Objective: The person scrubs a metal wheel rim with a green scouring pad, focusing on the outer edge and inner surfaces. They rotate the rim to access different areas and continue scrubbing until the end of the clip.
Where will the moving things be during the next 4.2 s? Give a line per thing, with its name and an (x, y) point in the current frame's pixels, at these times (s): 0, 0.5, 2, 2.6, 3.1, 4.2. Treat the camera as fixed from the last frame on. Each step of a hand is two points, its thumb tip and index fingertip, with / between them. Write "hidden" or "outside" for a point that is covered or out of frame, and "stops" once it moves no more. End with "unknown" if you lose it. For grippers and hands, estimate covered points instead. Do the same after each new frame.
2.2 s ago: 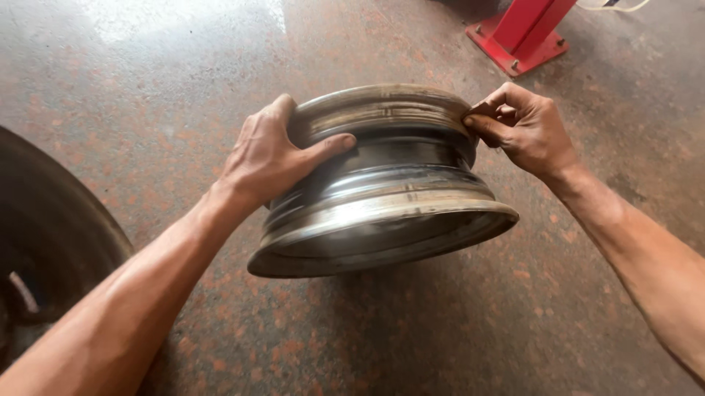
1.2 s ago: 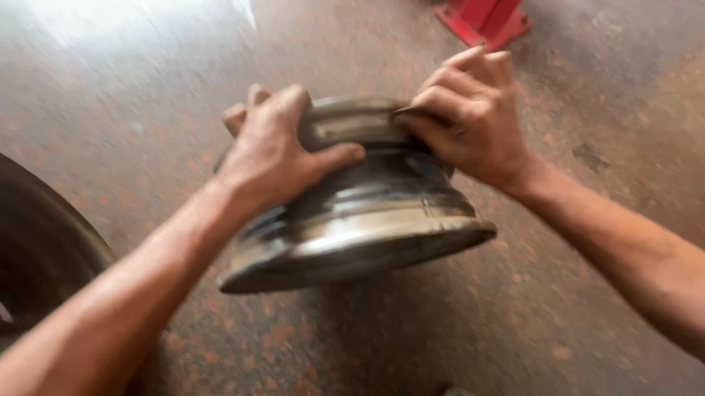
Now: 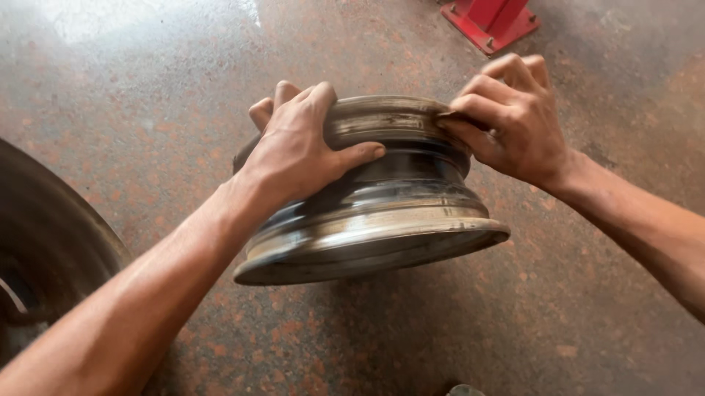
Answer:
small dark folded scouring pad: (454, 116) (408, 106) (454, 107) (470, 116) (417, 99) (430, 96)
left hand: (378, 154)/(336, 121) (386, 157)/(341, 123) (382, 158)/(340, 122) (377, 159)/(334, 124) (367, 157)/(324, 123) (350, 161)/(305, 130)
right hand: (425, 123)/(437, 113) (411, 122)/(424, 111) (419, 121)/(439, 109) (431, 125)/(450, 114) (410, 117)/(430, 102) (427, 117)/(441, 101)

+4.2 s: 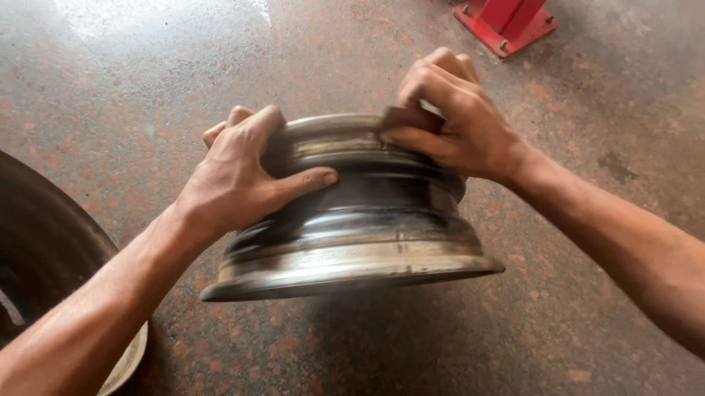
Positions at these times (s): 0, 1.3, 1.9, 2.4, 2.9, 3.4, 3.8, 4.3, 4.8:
black and silver steel wheel rim: (350, 209) (357, 204) (358, 206) (358, 207) (362, 203) (375, 211) (355, 204) (346, 209) (368, 266)
small dark folded scouring pad: (410, 119) (391, 107) (404, 119) (465, 143) (514, 150) (546, 133) (614, 135) (602, 190) (454, 189)
left hand: (327, 187)/(284, 156) (333, 182)/(287, 154) (334, 181)/(290, 150) (336, 178)/(292, 146) (324, 176)/(282, 154) (326, 169)/(282, 130) (309, 148)/(271, 110) (342, 152)/(264, 99) (347, 207)/(304, 143)
right hand: (408, 139)/(422, 123) (398, 131)/(405, 119) (394, 133)/(409, 117) (425, 146)/(450, 137) (495, 154)/(512, 143) (554, 90)/(549, 105) (639, 100)/(608, 113) (617, 146)/(601, 120) (451, 192)/(443, 185)

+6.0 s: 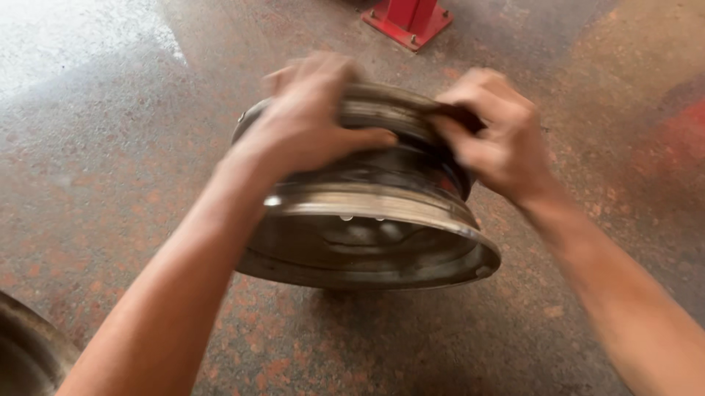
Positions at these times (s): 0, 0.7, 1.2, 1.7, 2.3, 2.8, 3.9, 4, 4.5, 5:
black and silver steel wheel rim: (366, 187) (375, 200) (375, 195) (384, 198) (389, 201) (389, 198) (384, 193) (381, 195) (380, 195) (384, 191)
small dark folded scouring pad: (460, 116) (493, 163) (459, 131) (411, 109) (437, 124) (465, 126) (484, 122) (452, 119) (447, 115) (484, 123)
left hand: (387, 146)/(353, 93) (385, 164)/(347, 113) (379, 169)/(347, 126) (403, 168)/(373, 115) (401, 166)/(372, 124) (403, 166)/(374, 122) (402, 162)/(373, 117) stops
right hand: (429, 116)/(435, 112) (473, 157)/(478, 155) (430, 137)/(443, 137) (409, 129)/(418, 116) (424, 132)/(440, 129) (431, 131)/(449, 131) (438, 127)/(453, 128) (430, 130)/(444, 125) (418, 132)/(429, 119) (446, 125)/(463, 125)

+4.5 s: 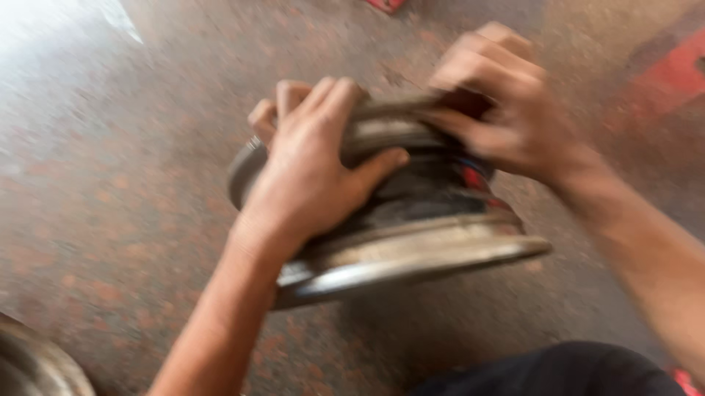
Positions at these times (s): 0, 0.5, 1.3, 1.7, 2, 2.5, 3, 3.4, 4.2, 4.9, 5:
black and silver steel wheel rim: (383, 200) (388, 195) (389, 201) (394, 199) (393, 204) (403, 215) (398, 206) (395, 202) (386, 201) (391, 216) (395, 215)
small dark folded scouring pad: (460, 102) (503, 111) (449, 110) (444, 107) (424, 103) (516, 132) (515, 127) (518, 124) (387, 114) (539, 135) (536, 129)
left hand: (405, 165)/(370, 108) (405, 159)/(369, 103) (406, 167)/(368, 109) (412, 162)/(376, 105) (416, 170)/(378, 109) (372, 170)/(321, 142) (392, 177)/(353, 131) (395, 173)/(353, 132) (400, 163)/(361, 123) (367, 169)/(326, 96) (406, 170)/(363, 123)
right hand: (424, 122)/(438, 107) (457, 113)/(477, 113) (429, 120)/(461, 120) (415, 120)/(439, 113) (416, 128)/(438, 117) (500, 139)/(509, 134) (468, 132)/(487, 124) (476, 130)/(501, 125) (377, 124)/(400, 114) (539, 110)/(532, 121) (554, 86)/(533, 103)

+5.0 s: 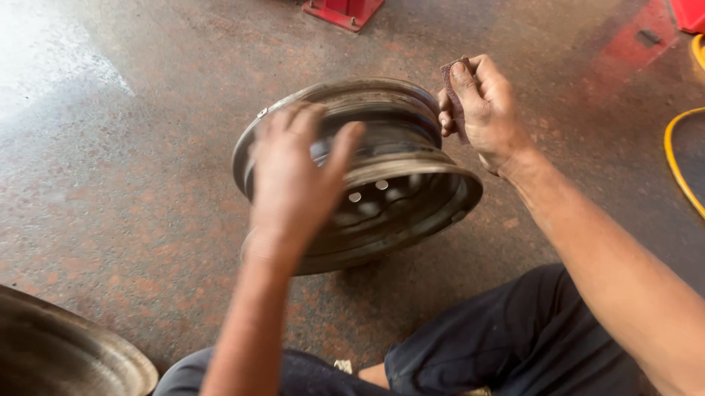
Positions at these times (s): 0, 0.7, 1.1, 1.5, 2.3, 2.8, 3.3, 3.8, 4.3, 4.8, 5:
black and silver steel wheel rim: (358, 176) (370, 168) (356, 179) (339, 189) (304, 168) (312, 162) (315, 167) (323, 164) (318, 165) (314, 167) (315, 161)
small dark folded scouring pad: (454, 99) (458, 97) (442, 113) (395, 112) (389, 104) (336, 87) (389, 99) (365, 92) (410, 96) (388, 98) (408, 101)
left hand: (359, 139)/(324, 112) (342, 143)/(342, 135) (358, 157)/(338, 139) (358, 174)/(341, 188) (348, 175)/(326, 181) (356, 174)/(334, 174) (353, 173)/(335, 182) (360, 178)/(341, 177) (357, 176)/(339, 177) (354, 178)/(338, 174) (349, 174)/(332, 174)
right hand: (456, 66)/(449, 81) (443, 107)/(439, 100) (435, 121)/(439, 110) (376, 118)/(387, 113) (357, 114)/(369, 100) (330, 113)/(330, 58) (375, 112)/(379, 100) (356, 109)/(365, 78) (370, 108)/(380, 49) (364, 110)/(386, 38) (374, 107)/(399, 40)

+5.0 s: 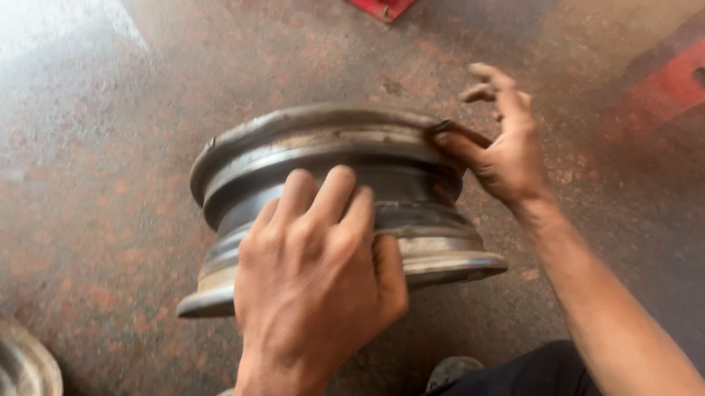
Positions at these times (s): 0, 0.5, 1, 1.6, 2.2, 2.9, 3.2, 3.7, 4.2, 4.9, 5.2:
black and silver steel wheel rim: (336, 209) (336, 210) (328, 214) (322, 219) (319, 225) (356, 229) (343, 227) (335, 229) (347, 221) (331, 230) (340, 214)
small dark folded scouring pad: (460, 132) (435, 129) (440, 130) (352, 114) (301, 118) (406, 116) (404, 123) (489, 170) (469, 139) (372, 119) (423, 112)
left hand: (379, 234)/(356, 229) (386, 237)/(364, 226) (389, 238)/(364, 229) (400, 238)/(379, 228) (402, 243)/(380, 237) (386, 227)/(373, 216) (365, 234)/(355, 224) (326, 221)/(326, 212) (325, 208)/(322, 207) (352, 233)/(336, 236) (369, 203)/(340, 221)
right hand: (418, 134)/(462, 51) (402, 134)/(429, 127) (401, 141)/(426, 132) (347, 132)/(377, 119) (304, 138)/(328, 120) (382, 131)/(418, 123) (380, 139)/(415, 121) (449, 173)/(490, 173) (426, 144)/(451, 129) (364, 133)/(380, 108) (393, 125)/(398, 106)

